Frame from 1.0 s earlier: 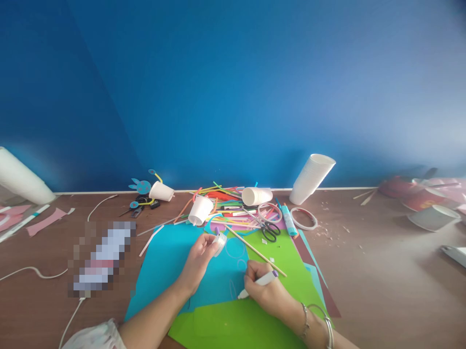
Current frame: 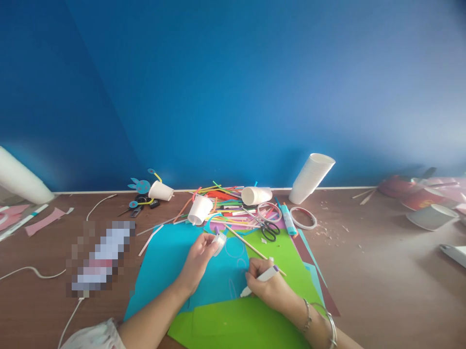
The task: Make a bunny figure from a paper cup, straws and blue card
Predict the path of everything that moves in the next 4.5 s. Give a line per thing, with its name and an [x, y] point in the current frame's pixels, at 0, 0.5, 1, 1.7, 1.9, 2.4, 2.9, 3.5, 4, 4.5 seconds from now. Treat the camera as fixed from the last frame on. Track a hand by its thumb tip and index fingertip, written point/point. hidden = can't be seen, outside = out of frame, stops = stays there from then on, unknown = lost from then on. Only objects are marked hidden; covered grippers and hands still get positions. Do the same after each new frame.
right hand: [246, 276]/[256, 282] [246, 270]/[254, 277] [245, 265]/[254, 274] [249, 269]/[257, 275] [250, 270]/[258, 276] [252, 274]/[259, 277] [249, 273]/[257, 277] [242, 281]/[252, 284] [240, 279]/[250, 282] [239, 273]/[249, 278]

